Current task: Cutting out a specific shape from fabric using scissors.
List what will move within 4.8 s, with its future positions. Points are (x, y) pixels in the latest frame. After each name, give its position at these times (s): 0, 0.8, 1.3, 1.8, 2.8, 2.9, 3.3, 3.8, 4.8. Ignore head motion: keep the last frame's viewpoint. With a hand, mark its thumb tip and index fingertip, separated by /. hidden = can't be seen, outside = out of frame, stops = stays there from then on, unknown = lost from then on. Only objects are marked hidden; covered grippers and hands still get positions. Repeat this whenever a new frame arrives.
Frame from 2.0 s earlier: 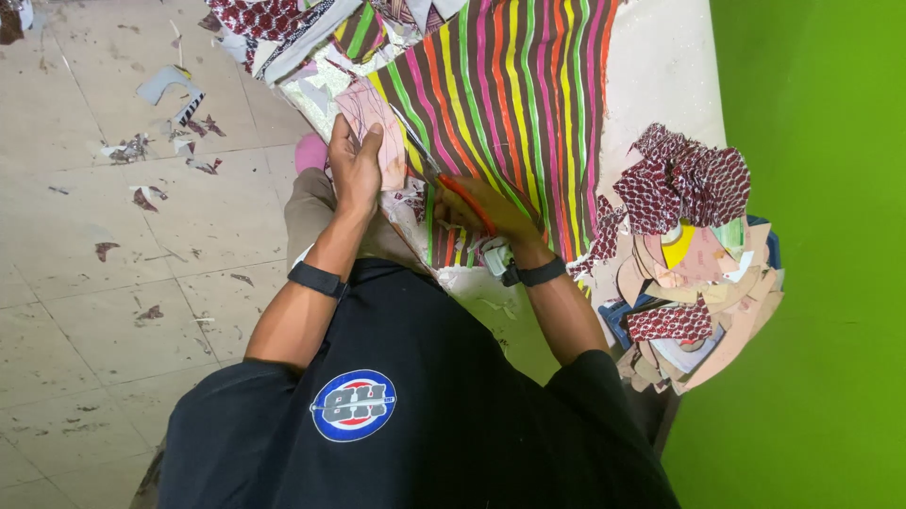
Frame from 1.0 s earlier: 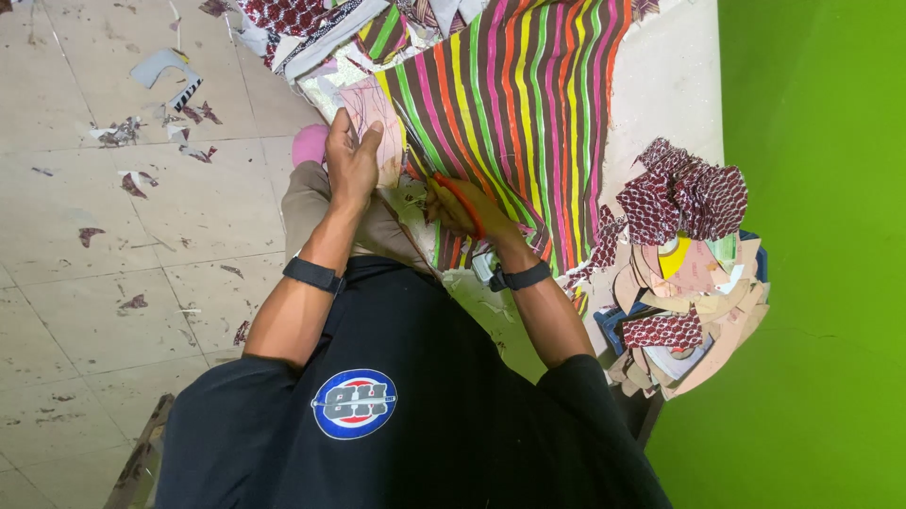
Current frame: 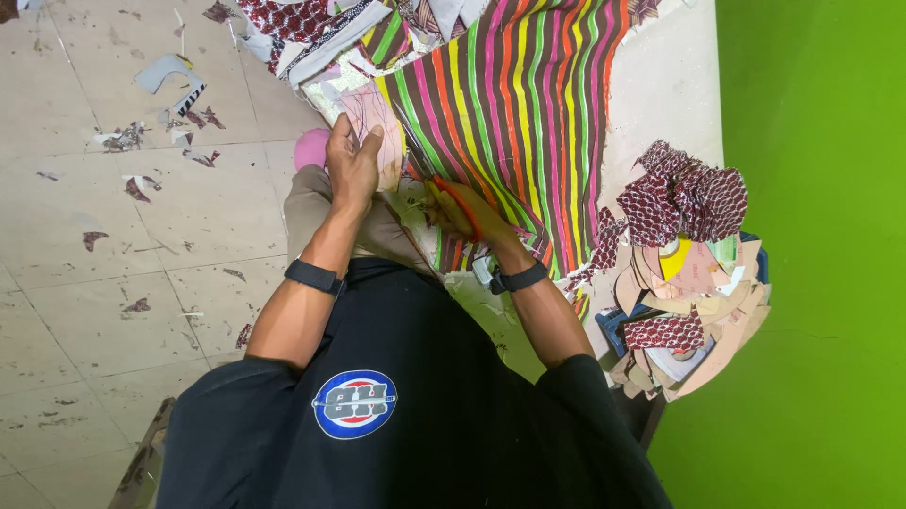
scissors with orange and yellow handles: (432, 180) (429, 174) (428, 174) (429, 172) (430, 163) (430, 161) (434, 159) (437, 159) (430, 152)
pink pattern template with fabric piece: (374, 133) (374, 135) (376, 137) (376, 137) (376, 138) (377, 139) (379, 143) (382, 147) (383, 150)
left hand: (379, 128)/(374, 111) (381, 131)/(375, 110) (381, 134)/(375, 110) (381, 134)/(375, 112) (384, 136)/(377, 116) (383, 136)/(375, 115) (384, 138)/(379, 117) (387, 144)/(382, 124) (388, 148)/(385, 129)
right hand: (438, 191)/(429, 204) (434, 189)/(434, 206) (439, 186)/(426, 195) (441, 189)/(421, 191) (434, 198)/(441, 198) (431, 191)/(436, 194) (438, 178)/(441, 187) (440, 181)/(449, 192) (432, 178)/(448, 184)

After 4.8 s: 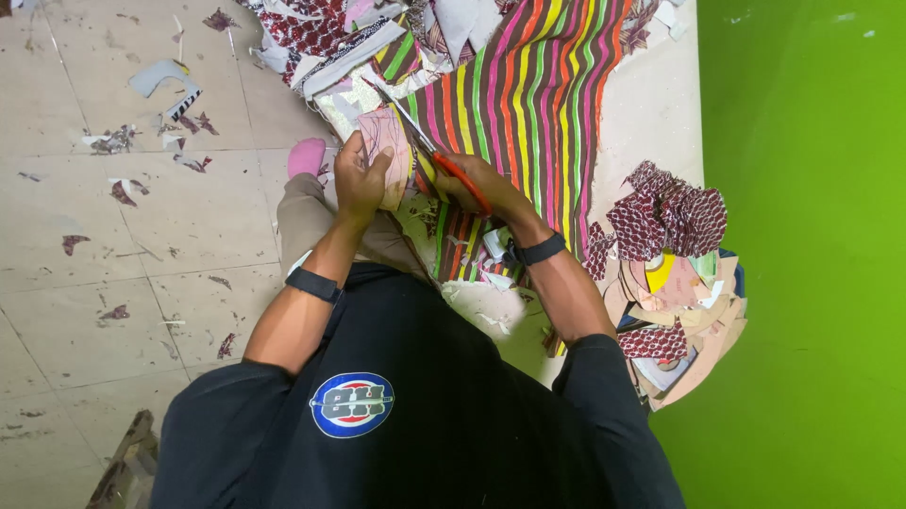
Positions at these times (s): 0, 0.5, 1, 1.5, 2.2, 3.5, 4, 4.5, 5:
scissors with orange and yellow handles: (433, 154) (477, 134) (500, 171) (533, 255) (573, 313) (590, 313) (558, 305) (475, 308) (472, 290)
pink pattern template with fabric piece: (385, 150) (388, 140) (466, 134) (493, 216) (520, 261) (496, 296) (522, 239) (555, 237) (563, 229)
large multicolored striped fabric: (520, 124) (528, 129) (597, 300) stops
left hand: (391, 148)/(389, 130) (394, 139)/(390, 112) (473, 139)/(472, 103) (504, 216)/(507, 201) (533, 263)/(530, 242) (498, 301)/(521, 289) (518, 249)/(540, 225) (553, 239)/(572, 212) (564, 230)/(577, 208)
right hand: (434, 179)/(449, 186) (454, 162)/(460, 163) (461, 190)/(474, 182) (487, 264)/(499, 257) (530, 304)/(543, 296) (541, 299)/(579, 301) (521, 314)/(528, 296) (441, 355)/(449, 292) (435, 327)/(453, 277)

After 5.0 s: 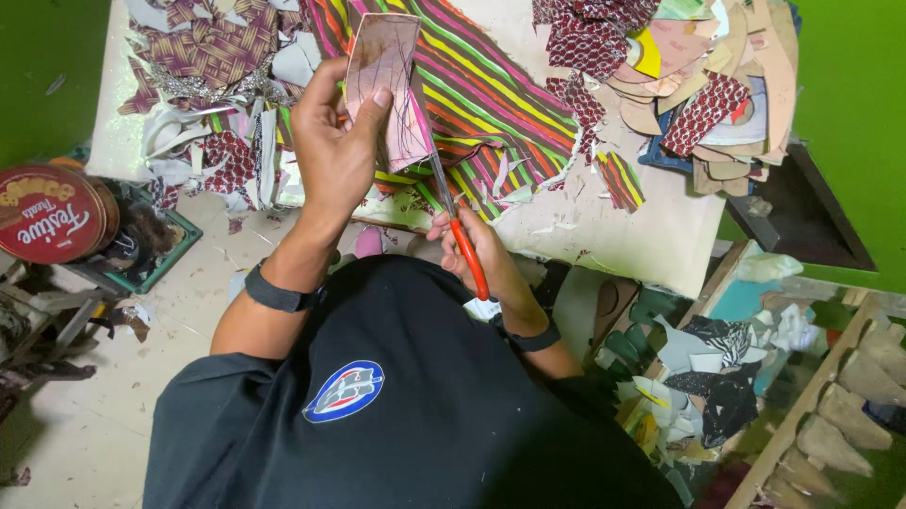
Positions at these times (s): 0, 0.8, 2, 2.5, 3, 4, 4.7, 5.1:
scissors with orange and yellow handles: (452, 212) (441, 207) (482, 132) (458, 142) (466, 228) (445, 216) (443, 224) (440, 226)
pink pattern template with fabric piece: (388, 92) (365, 88) (416, 117) (405, 137) (374, 104) (382, 109) (376, 115) (376, 121)
left hand: (386, 91)/(376, 70) (364, 90)/(355, 72) (407, 130)/(408, 107) (405, 169)/(395, 130) (382, 141)/(362, 96) (391, 147)/(378, 109) (383, 147)/(367, 113) (382, 151)/(367, 116)
right hand: (444, 259)/(439, 220) (434, 259)/(435, 228) (430, 170)/(449, 153) (415, 177)/(440, 165) (479, 222)/(447, 233) (458, 277)/(433, 240) (457, 274)/(429, 242) (457, 279)/(429, 247)

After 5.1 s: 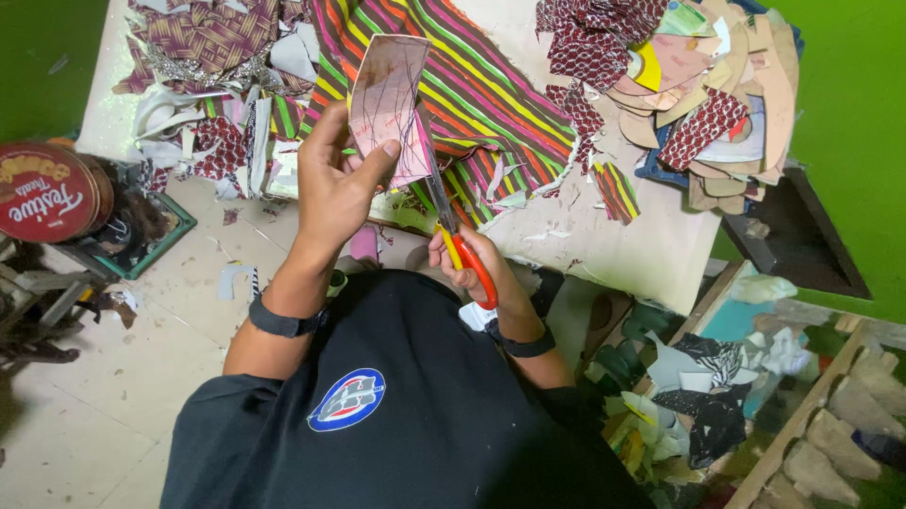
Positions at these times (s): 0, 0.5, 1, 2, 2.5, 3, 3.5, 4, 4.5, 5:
pink pattern template with fabric piece: (391, 110) (387, 113) (396, 115) (386, 112) (383, 114) (381, 115) (388, 121) (391, 127) stops

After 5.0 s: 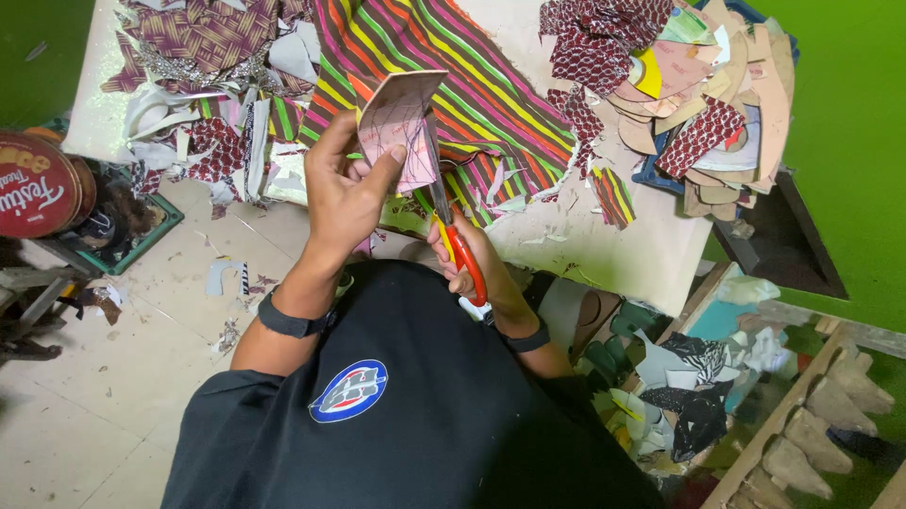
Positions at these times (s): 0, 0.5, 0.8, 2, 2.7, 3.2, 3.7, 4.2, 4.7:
scissors with orange and yellow handles: (444, 216) (445, 217) (445, 217) (443, 221) (443, 218) (441, 218) (442, 221) (475, 236) (509, 165)
pink pattern template with fabric piece: (401, 129) (402, 131) (404, 134) (399, 130) (401, 133) (400, 134) (403, 137) (392, 134) (430, 171)
left hand: (400, 148)/(390, 117) (403, 147)/(393, 116) (403, 150)/(393, 120) (403, 158)/(391, 122) (404, 163)/(393, 128) (405, 166)/(394, 131) (408, 168)/(396, 130) (399, 166)/(387, 129) (429, 196)/(422, 163)
right hand: (463, 288)/(433, 237) (462, 289)/(434, 240) (458, 291)/(434, 240) (456, 290)/(430, 239) (451, 284)/(431, 234) (447, 286)/(426, 232) (446, 285)/(428, 234) (463, 241)/(453, 249) (456, 208)/(477, 179)

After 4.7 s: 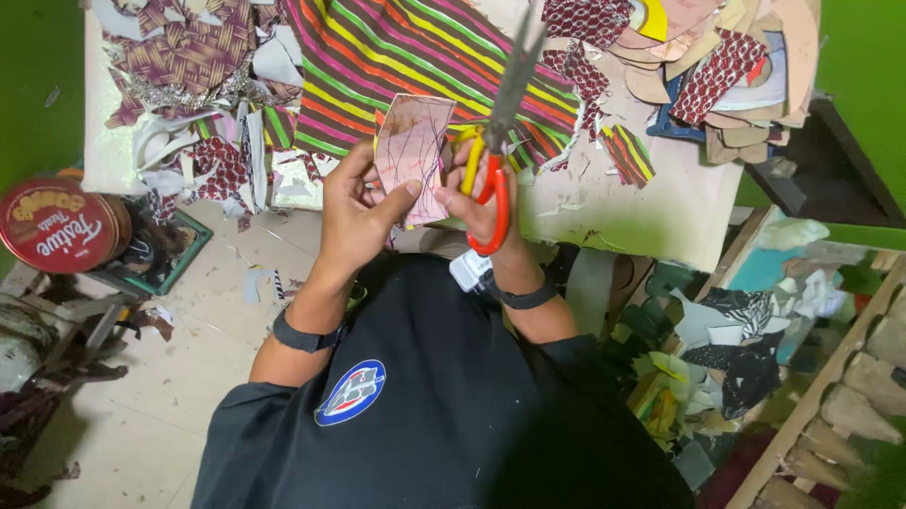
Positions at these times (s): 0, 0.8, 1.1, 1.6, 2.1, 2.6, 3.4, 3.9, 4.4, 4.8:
scissors with orange and yellow handles: (495, 139) (474, 155) (471, 153) (483, 244) (463, 234) (446, 236) (430, 246) (445, 255) (445, 245) (429, 238)
pink pattern template with fabric piece: (413, 157) (414, 184) (412, 180) (363, 144) (396, 161) (396, 171) (395, 176) (420, 186) (392, 172) (378, 157)
left hand: (416, 184)/(404, 149) (417, 183)/(414, 158) (416, 177)/(413, 157) (366, 135)/(352, 113) (396, 150)/(390, 125) (394, 162)/(390, 135) (390, 163)/(387, 139) (418, 180)/(422, 160) (394, 161)/(393, 141) (380, 148)/(377, 119)
right hand: (447, 191)/(464, 158) (431, 208)/(456, 185) (428, 209)/(451, 186) (485, 258)/(469, 262) (476, 284)/(443, 258) (432, 261)/(435, 246) (412, 249)/(429, 234) (429, 268)/(436, 234) (461, 281)/(425, 258) (431, 280)/(414, 255)

